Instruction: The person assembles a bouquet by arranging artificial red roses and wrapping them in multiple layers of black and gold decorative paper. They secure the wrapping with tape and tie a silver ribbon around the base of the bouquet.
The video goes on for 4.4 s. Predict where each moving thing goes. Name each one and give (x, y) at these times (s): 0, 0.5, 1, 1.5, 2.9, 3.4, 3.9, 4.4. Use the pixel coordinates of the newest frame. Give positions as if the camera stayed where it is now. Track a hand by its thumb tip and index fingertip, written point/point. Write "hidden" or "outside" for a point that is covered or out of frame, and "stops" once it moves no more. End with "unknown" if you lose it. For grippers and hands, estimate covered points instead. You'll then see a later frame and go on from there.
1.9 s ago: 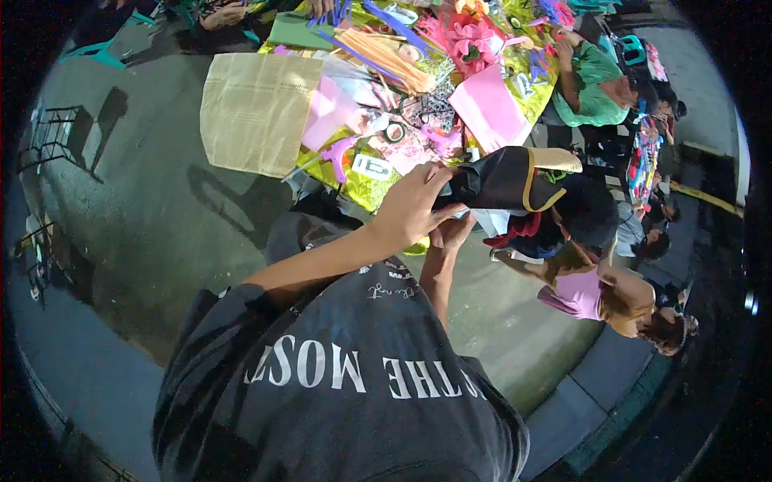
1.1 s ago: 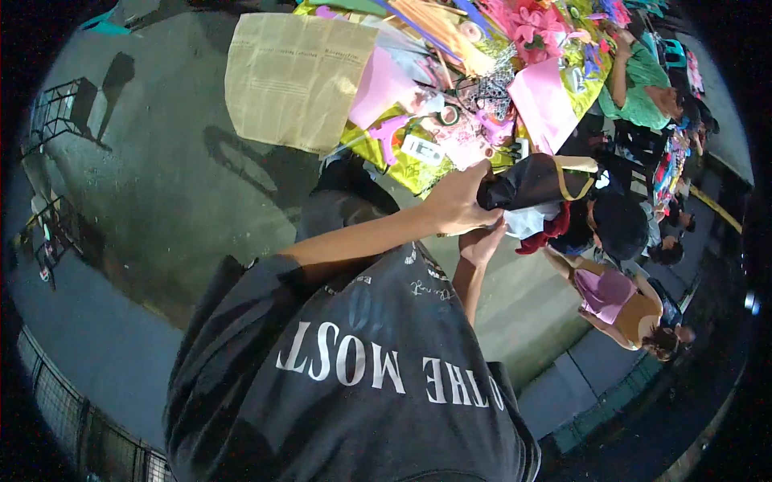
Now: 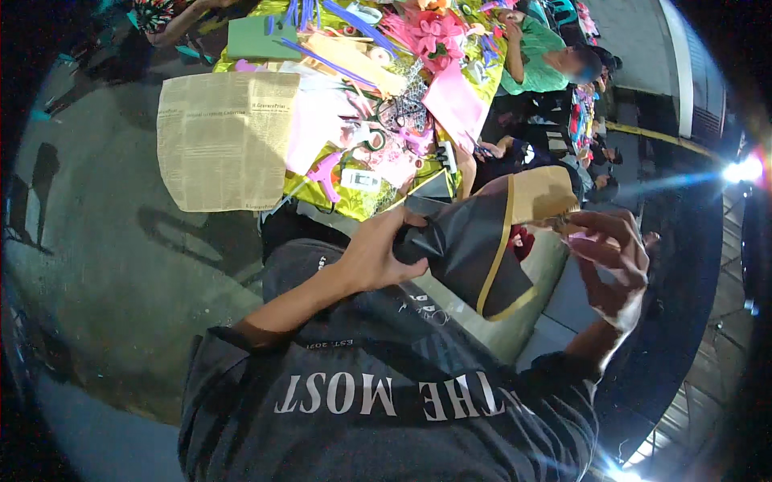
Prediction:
red flower bouquet in newsprint wrap: (513, 229) (504, 246) (519, 247) (520, 255) (454, 157) (446, 164) (436, 167) (428, 193)
black gold-edged wrapping sheet: (468, 247) (464, 284) (475, 286) (471, 273) (387, 109) (381, 130) (377, 135) (384, 162)
left hand: (422, 259)/(416, 218) (408, 289)/(422, 220) (416, 293)/(438, 229) (416, 286)/(441, 218) (410, 183)/(401, 154) (405, 189)/(398, 164) (388, 180)/(378, 152) (376, 176)/(367, 161)
right hand: (575, 255)/(574, 233) (530, 297)/(527, 289) (542, 291)/(528, 271) (556, 259)/(545, 241) (407, 191)/(415, 173) (404, 193)/(408, 176) (400, 191)/(414, 179) (398, 213)/(402, 207)

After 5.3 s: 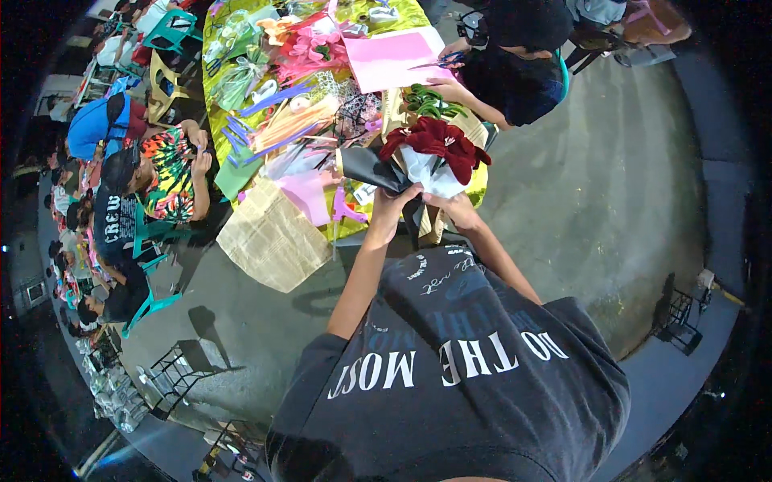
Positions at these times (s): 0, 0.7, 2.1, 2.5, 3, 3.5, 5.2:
red flower bouquet in newsprint wrap: (435, 154) (437, 147) (433, 137) (434, 135) (431, 137) stops
black gold-edged wrapping sheet: (376, 171) (372, 164) (373, 150) (369, 146) (366, 148) (356, 151) (365, 166)
left hand: (418, 188)/(413, 179) (418, 184)/(397, 167) (372, 172)/(367, 178) (393, 177)/(391, 176) (391, 178)/(391, 174) (372, 180)/(376, 165) (411, 199)/(402, 187)
right hand: (427, 195)/(426, 184) (437, 182)/(439, 169) (435, 178)/(436, 163) (433, 176)/(433, 161) (431, 178)/(433, 158) (431, 178)/(429, 161) (427, 178)/(426, 162)

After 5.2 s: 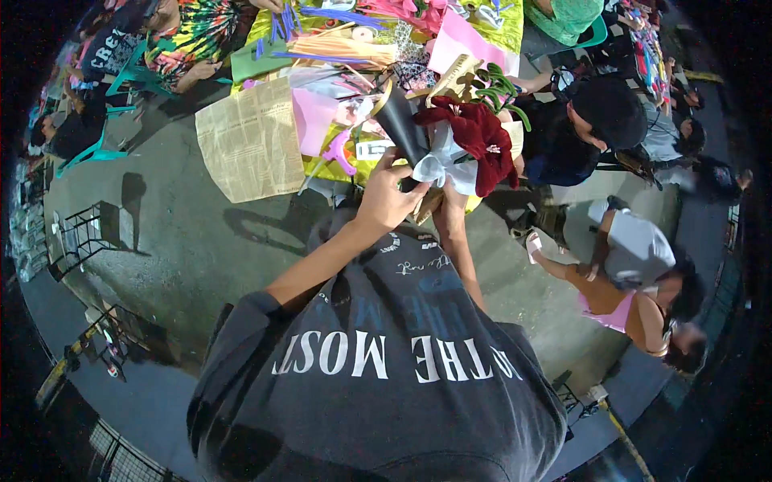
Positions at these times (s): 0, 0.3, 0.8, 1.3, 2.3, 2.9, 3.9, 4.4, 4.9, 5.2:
black gold-edged wrapping sheet: (403, 127) (398, 119) (405, 119) (409, 113) (417, 104) (413, 104) (407, 105) (408, 103) (416, 97) (417, 96)
left hand: (425, 182)/(424, 167) (421, 175)/(419, 165) (419, 166)/(413, 156) (425, 173)/(412, 164) (429, 168)/(420, 160) (429, 161)/(423, 159) (424, 154)/(414, 155) (421, 152)/(408, 150) (429, 155)/(420, 140) (429, 158)/(421, 137)

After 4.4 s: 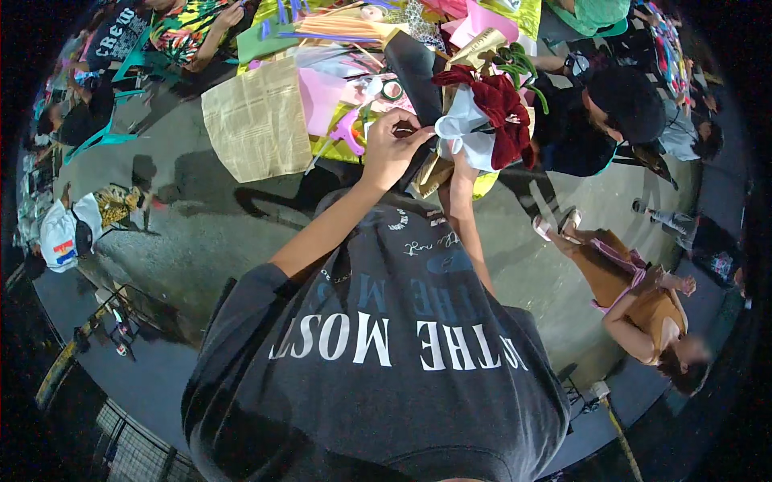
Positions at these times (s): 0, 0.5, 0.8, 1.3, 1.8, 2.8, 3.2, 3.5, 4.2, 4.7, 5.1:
red flower bouquet in newsprint wrap: (481, 116) (483, 114) (481, 113) (482, 116) (482, 118) (478, 120) (477, 121) (470, 120) (463, 119) (460, 116) (459, 114)
black gold-edged wrapping sheet: (417, 82) (426, 76) (426, 75) (427, 77) (422, 78) (411, 90) (409, 91) (400, 95) (387, 101) (373, 102) (373, 96)
left hand: (431, 133)/(417, 130) (439, 136)/(430, 120) (438, 139)/(431, 118) (434, 139)/(434, 120) (430, 138)/(420, 124) (433, 143)/(421, 120) (432, 143)/(423, 116) (430, 148)/(427, 129) (428, 153)/(424, 126) (420, 148)/(420, 129) (415, 146)/(412, 122)
right hand: (454, 141)/(458, 132) (458, 142)/(461, 128) (455, 143)/(457, 130) (454, 143)/(458, 130) (451, 146)/(456, 134) (454, 146)/(460, 133) (449, 154)/(448, 140) (439, 171)/(439, 145) (442, 153)/(447, 139) (434, 153)/(445, 133) (438, 152)/(446, 130)

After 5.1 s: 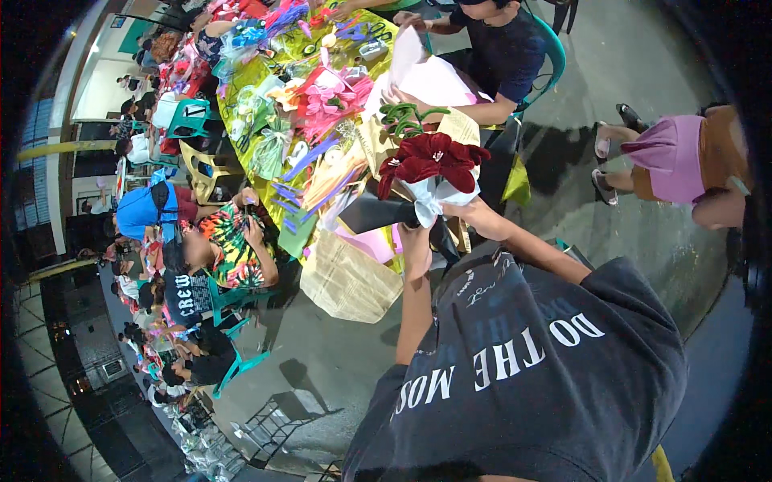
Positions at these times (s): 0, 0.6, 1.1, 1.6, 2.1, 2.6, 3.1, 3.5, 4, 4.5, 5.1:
red flower bouquet in newsprint wrap: (432, 169) (403, 157) (371, 178) (370, 193) (361, 195) (358, 199) (352, 198) (354, 197) (368, 208) (375, 196) (417, 191)
black gold-edged wrapping sheet: (381, 214) (392, 200) (371, 217) (377, 230) (375, 228) (373, 229) (369, 225) (369, 224) (353, 228) (326, 224) (355, 226)
left hand: (436, 215)/(420, 202) (418, 202)/(401, 200) (400, 229)/(370, 225) (401, 243)/(378, 239) (393, 247)/(367, 241) (386, 249)/(365, 245) (381, 247)/(360, 243) (384, 246)/(360, 242) (376, 242)/(363, 238) (372, 239)/(364, 225) (409, 229)/(405, 210)
right hand: (442, 208)/(436, 188) (481, 182)/(486, 157) (402, 233)/(389, 225) (398, 234)/(390, 218) (387, 216)/(387, 208) (368, 211)/(370, 203) (384, 207)/(386, 197) (384, 208)/(381, 199) (412, 150)/(408, 146) (403, 238)/(400, 210) (431, 246)/(424, 204)

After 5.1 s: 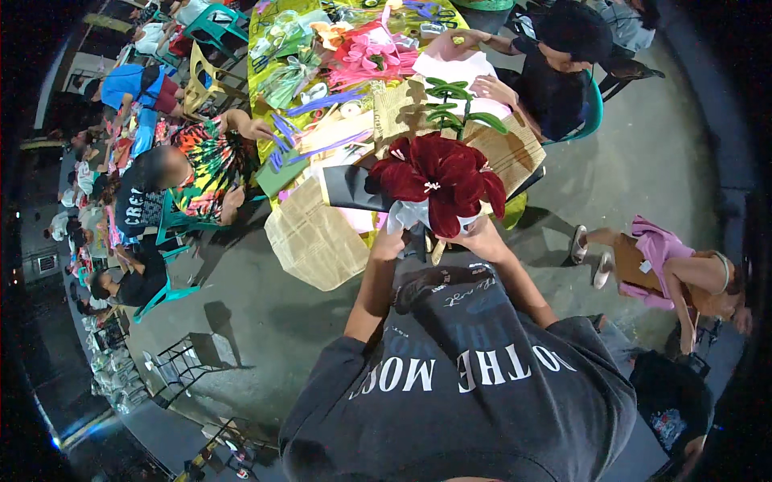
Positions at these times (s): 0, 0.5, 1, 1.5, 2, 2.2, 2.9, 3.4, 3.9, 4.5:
red flower bouquet in newsprint wrap: (440, 178) (451, 183) (462, 173) (460, 179) (468, 174) (474, 171) (474, 168) (468, 172) (463, 171) (448, 179)
black gold-edged wrapping sheet: (356, 188) (363, 204) (387, 198) (385, 205) (409, 197) (427, 201) (445, 208) (442, 218) (430, 209) (412, 218)
left hand: (413, 213)/(414, 192) (416, 212)/(410, 189) (430, 210)/(427, 180) (418, 220)/(410, 192) (436, 224)/(430, 205) (449, 224)/(441, 200) (467, 220)/(451, 194) (467, 224)/(452, 208) (461, 220)/(451, 209) (451, 219)/(431, 201)
right hand: (440, 240)/(445, 195) (451, 231)/(457, 192) (459, 218)/(461, 189) (458, 226)/(459, 194) (463, 222)/(464, 200) (469, 214)/(472, 198) (481, 206)/(475, 184) (477, 207)/(467, 182) (478, 216)/(468, 189) (508, 205)/(502, 187)

